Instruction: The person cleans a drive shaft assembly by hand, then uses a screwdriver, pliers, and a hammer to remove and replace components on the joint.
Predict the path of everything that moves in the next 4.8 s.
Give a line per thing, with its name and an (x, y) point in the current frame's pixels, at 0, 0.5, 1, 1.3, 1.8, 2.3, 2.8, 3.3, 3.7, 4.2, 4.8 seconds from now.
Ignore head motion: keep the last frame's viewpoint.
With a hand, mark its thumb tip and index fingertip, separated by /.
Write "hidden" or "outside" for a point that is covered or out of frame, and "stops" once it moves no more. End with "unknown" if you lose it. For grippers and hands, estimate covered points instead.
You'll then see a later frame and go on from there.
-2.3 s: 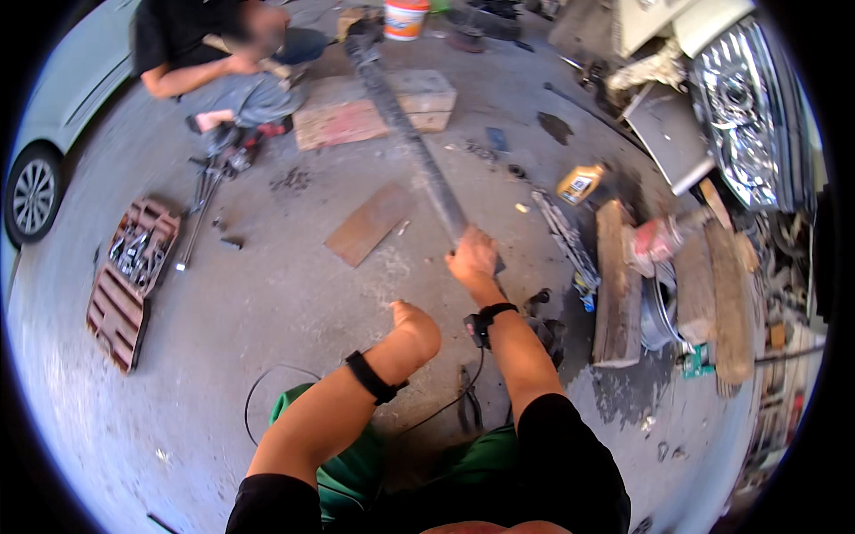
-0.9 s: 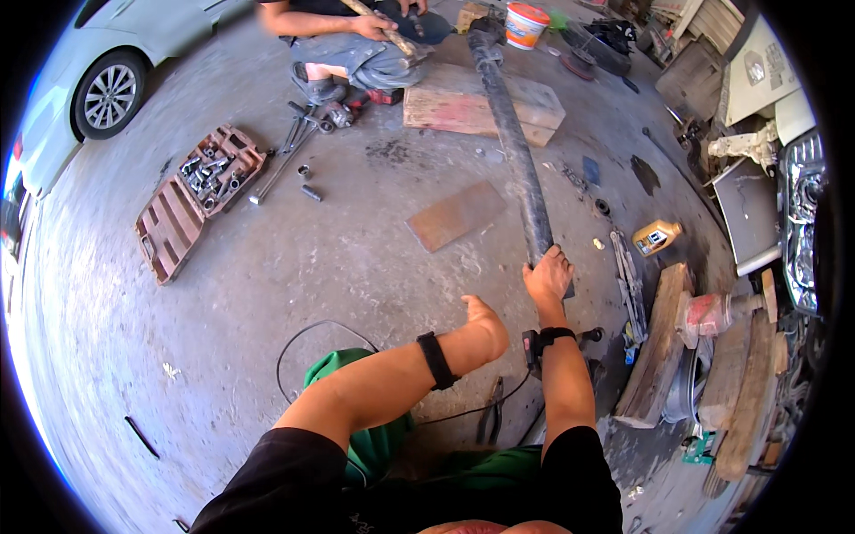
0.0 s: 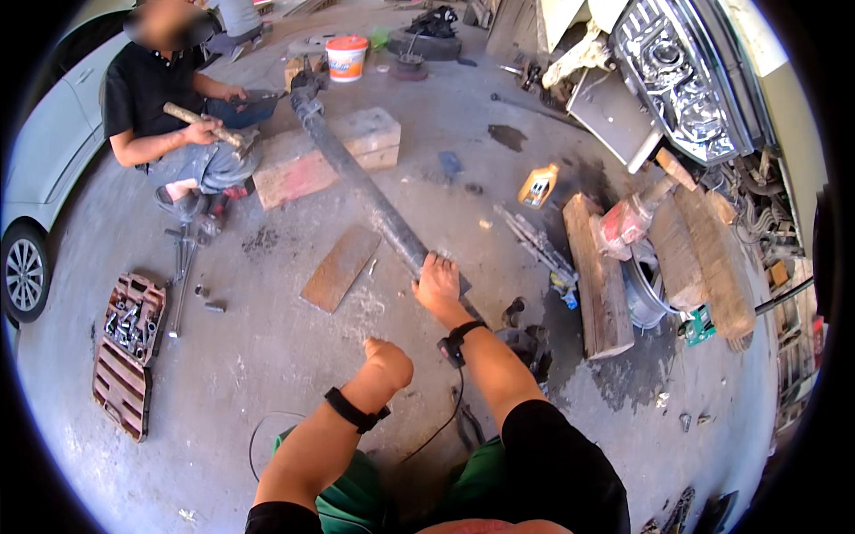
left hand: (397, 374)/(392, 366) (402, 391)/(401, 373) (405, 387)/(401, 371) (398, 380)/(395, 371) (393, 372)/(376, 362) (385, 363)/(369, 358) (387, 371)/(371, 364) stops
right hand: (415, 282)/(432, 258) (420, 281)/(438, 253) (421, 279)/(439, 252) (418, 278)/(434, 254) (499, 254)/(501, 249) (535, 288)/(538, 291) (539, 319)/(545, 316) (453, 307)/(467, 287) (441, 298)/(462, 267) (433, 306)/(460, 264) (435, 307)/(461, 265)

